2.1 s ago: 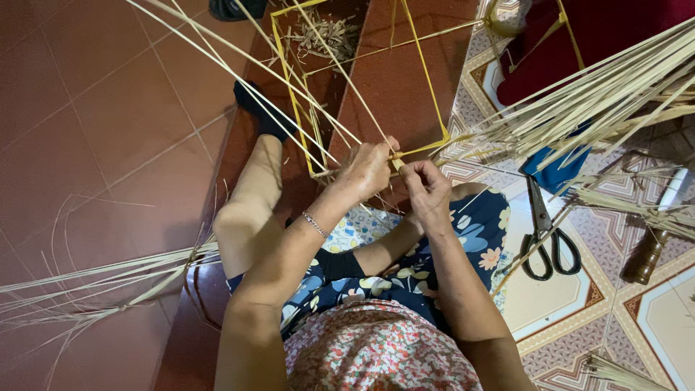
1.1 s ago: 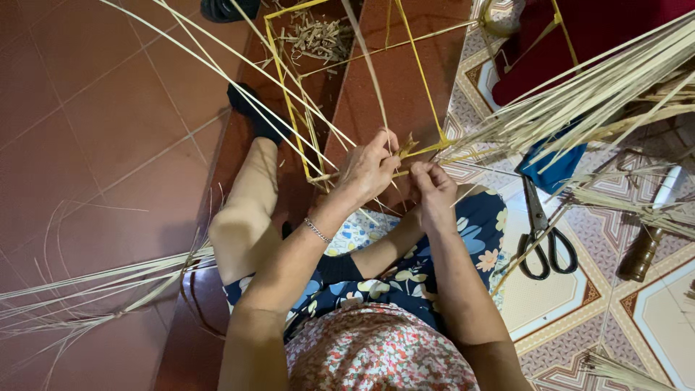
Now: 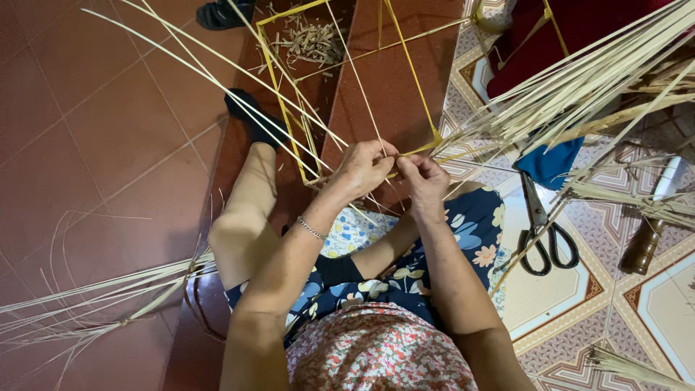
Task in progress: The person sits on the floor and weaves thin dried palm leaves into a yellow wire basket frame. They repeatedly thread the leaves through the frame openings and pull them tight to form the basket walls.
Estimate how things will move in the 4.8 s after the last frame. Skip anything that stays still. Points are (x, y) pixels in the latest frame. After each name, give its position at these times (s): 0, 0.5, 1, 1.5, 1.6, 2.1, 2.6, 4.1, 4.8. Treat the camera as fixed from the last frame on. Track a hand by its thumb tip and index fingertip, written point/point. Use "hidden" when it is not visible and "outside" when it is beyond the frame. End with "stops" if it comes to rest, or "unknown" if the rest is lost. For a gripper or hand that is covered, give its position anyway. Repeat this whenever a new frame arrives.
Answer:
yellow wire basket frame: (412, 61) (411, 65) (418, 54) (406, 61) (405, 60) (403, 62) (397, 62) (409, 55) (401, 60)
long thin pale strip: (352, 65) (356, 68) (353, 32) (322, 38) (315, 38) (326, 46) (328, 54) (314, 10) (324, 31)
long thin pale strip: (628, 130) (628, 130) (628, 130) (646, 152) (657, 154) (673, 147) (630, 148) (606, 155) (577, 158)
left hand: (390, 158)/(392, 154) (398, 155)/(394, 153) (393, 155)/(391, 156) (379, 160)/(377, 160) stops
right hand: (403, 159)/(402, 156) (405, 154)/(402, 153) (412, 196)/(407, 184) (516, 206)/(514, 200) (497, 198)/(488, 193) (468, 188)/(462, 189) (380, 257)/(379, 258) (391, 275)/(386, 268) (335, 276)/(323, 266)

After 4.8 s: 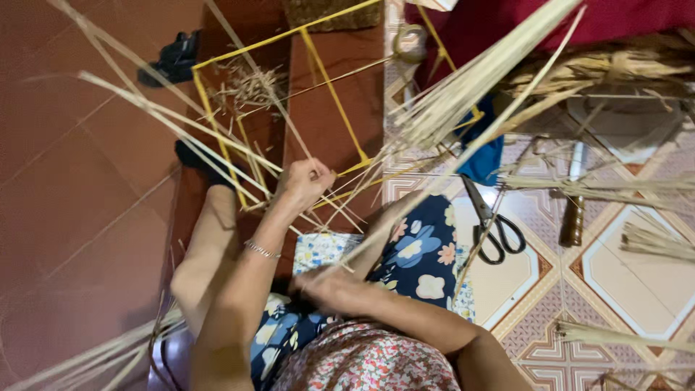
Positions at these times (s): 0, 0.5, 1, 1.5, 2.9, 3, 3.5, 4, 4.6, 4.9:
yellow wire basket frame: (331, 89) (319, 81) (314, 81) (313, 80) (317, 81) (317, 79) (317, 79) (323, 93) (336, 89) (331, 91)
large bundle of pale strips: (489, 71) (489, 71) (489, 71) (489, 71) (489, 71) (489, 71) (489, 71) (489, 71) (504, 65) (603, 70)
long thin pale strip: (258, 74) (273, 91) (278, 99) (266, 104) hidden hidden hidden hidden hidden hidden
long thin pale strip: (478, 141) (430, 51) (373, 72) (329, 87) (267, 105) (269, 102) (263, 107) (292, 99) (251, 52) (248, 55)
left hand: (334, 174)/(329, 181) (325, 178)/(324, 176) (325, 177)/(324, 180) (312, 171)/(312, 174) (324, 163)/(322, 155) (321, 162)/(323, 162) (327, 169)/(327, 166) (328, 175)/(331, 170) stops
right hand: (310, 296)/(295, 288) (332, 170)/(328, 167) (332, 172)/(330, 164) (330, 182)/(327, 167) (328, 176)/(331, 159) (328, 176)/(331, 161) (333, 176)/(333, 162) (385, 181)/(386, 174) (472, 91)/(470, 81) (568, 120)/(568, 110)

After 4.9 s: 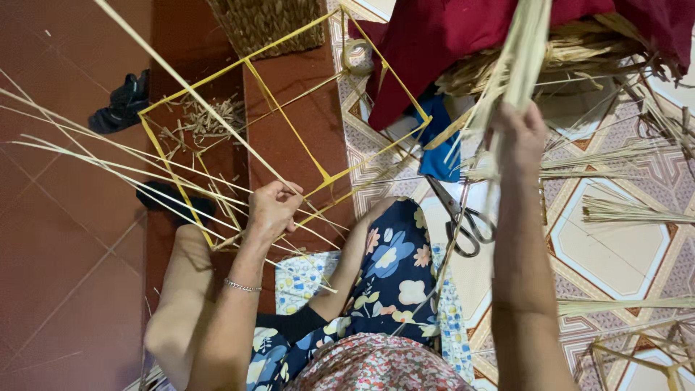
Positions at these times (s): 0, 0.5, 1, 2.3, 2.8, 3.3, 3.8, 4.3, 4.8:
large bundle of pale strips: (523, 60) (527, 144) (506, 149) stops
long thin pale strip: (195, 96) (252, 147) (240, 137) (254, 147) (244, 143) (239, 141) (229, 140) (209, 144) (232, 137)
flat tan dried palm leaf: hidden hidden (460, 224) (340, 221) (336, 229) (331, 252) (323, 216) (374, 210) (294, 144)
right hand: (505, 108)/(504, 99) (543, 171)/(553, 162) (468, 205)/(467, 201) (354, 232)/(354, 223) (352, 243)/(345, 250) (322, 230)/(312, 236) (332, 226)/(326, 232) (358, 153)/(358, 176) (263, 87)/(249, 104)

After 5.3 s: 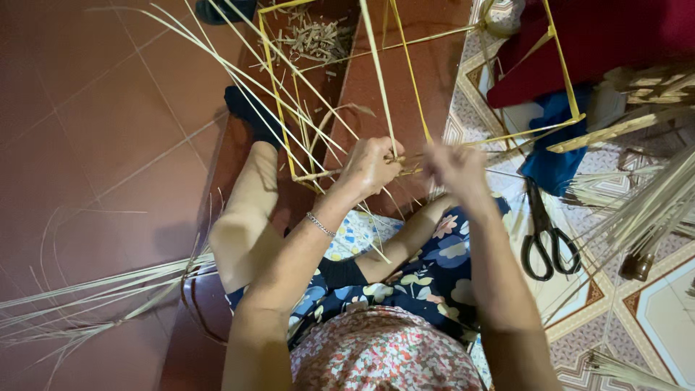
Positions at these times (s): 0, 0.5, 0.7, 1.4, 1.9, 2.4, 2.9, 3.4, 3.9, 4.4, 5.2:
long thin pale strip: (378, 67) (386, 69) (375, 66) (378, 67) (386, 68) (395, 68) (380, 65) (382, 66) (385, 67) (387, 67) (372, 76)
flat tan dried palm leaf: (347, 109) (403, 169) (405, 170) (422, 139) (417, 108) (410, 166) (440, 149) (431, 116) (419, 99) (410, 162) (411, 164)
left hand: (398, 163)/(400, 152) (397, 164)/(399, 153) (402, 160)/(401, 153) (401, 164)/(400, 139) (393, 165)/(398, 171) (404, 161)/(406, 161) (405, 154)/(400, 146) (397, 160)/(402, 150) (401, 159)/(406, 160) (399, 160)/(406, 156) (352, 174)/(360, 169)
right hand: (429, 143)/(426, 158) (403, 167)/(405, 168) (410, 174)/(419, 177) (472, 80)/(455, 94) (441, 14)/(434, 45) (409, 177)/(412, 165) (503, 128)/(489, 154) (450, 31)/(421, 66) (442, 133)/(433, 149) (415, 170)/(415, 173) (421, 177)/(423, 175)

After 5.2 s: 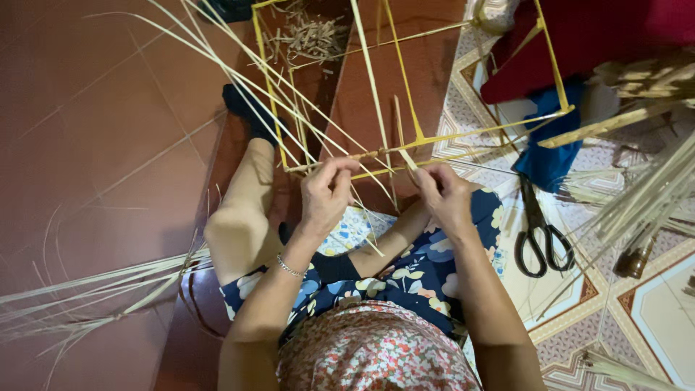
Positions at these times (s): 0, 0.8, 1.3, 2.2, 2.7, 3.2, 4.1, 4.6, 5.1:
yellow wire basket frame: (401, 60) (426, 54) (434, 55) (410, 68) (410, 68) (404, 63) (403, 55) (400, 55) (396, 54)
long thin pale strip: (369, 71) (363, 30) (364, 26) (372, 57) stops
long thin pale strip: hidden hidden hidden (323, 86) (239, 180) (394, 54) (352, 41) (377, 49) (562, 81)
flat tan dried palm leaf: (408, 160) (431, 183) (431, 183) (423, 176) (415, 178) (431, 178) (443, 106) (414, 86) (402, 162)
left hand: (350, 169)/(357, 164) (397, 145)/(409, 140) (401, 147)/(410, 140) (336, 184)/(342, 181) (361, 110)/(363, 99) (402, 121)/(399, 124) (398, 146)/(405, 133) (395, 144)/(403, 139) (394, 149)/(396, 146)
right hand: (418, 172)/(420, 171) (574, 243)/(562, 241) (569, 234)/(555, 239) (429, 210)/(431, 208) (426, 207)/(432, 213) (462, 206)/(450, 212) (457, 36)/(419, 48) (457, 89)/(446, 115) (402, 163)/(407, 162)

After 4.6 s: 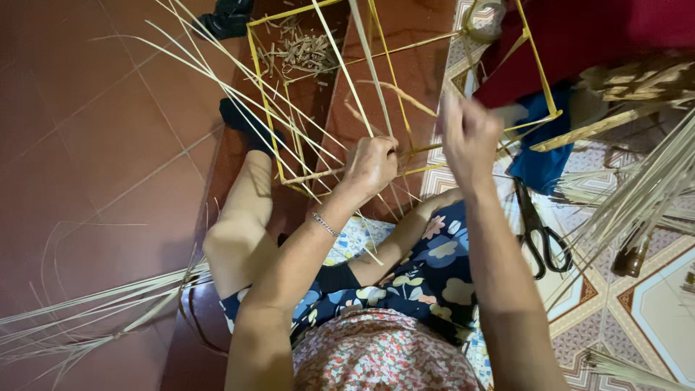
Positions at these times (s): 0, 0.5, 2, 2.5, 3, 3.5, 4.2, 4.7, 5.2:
long thin pale strip: (369, 63) (552, 86) (392, 67) (392, 68) (392, 69) (392, 70) hidden hidden (377, 63)
flat tan dried palm leaf: (407, 98) (400, 171) (418, 171) (432, 134) (370, 81) (410, 160) (413, 116) (481, 152) (438, 193)
left hand: (392, 154)/(399, 148) (392, 158)/(393, 156) (394, 159)/(400, 147) (401, 158)/(401, 141) (389, 166)/(397, 163) (402, 161)/(406, 151) (396, 156)/(400, 153) (405, 153)/(409, 154) (408, 155)/(399, 133)
right hand: (449, 99)/(441, 125) (400, 172)/(406, 171) (435, 183)/(436, 199) (467, 67)/(441, 85) (437, 33)/(406, 71) (412, 170)/(417, 169) (410, 59)/(384, 91) (439, 146)/(433, 161) (450, 163)/(452, 165)

